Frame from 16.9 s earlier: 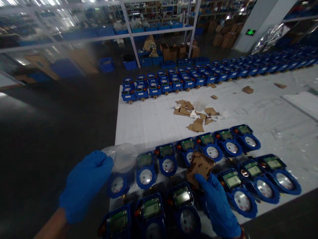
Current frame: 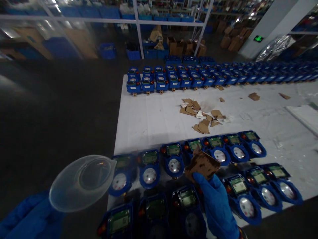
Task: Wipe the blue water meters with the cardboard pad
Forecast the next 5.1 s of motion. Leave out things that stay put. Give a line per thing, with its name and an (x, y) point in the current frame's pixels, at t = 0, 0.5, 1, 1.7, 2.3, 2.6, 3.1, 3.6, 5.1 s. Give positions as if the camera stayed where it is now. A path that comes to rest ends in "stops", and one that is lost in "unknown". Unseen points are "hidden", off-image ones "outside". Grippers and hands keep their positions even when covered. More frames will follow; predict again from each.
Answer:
clear plastic measuring cup: hidden hidden (119, 159) (127, 154) (128, 153) (128, 153) (131, 152) (132, 151) (133, 150)

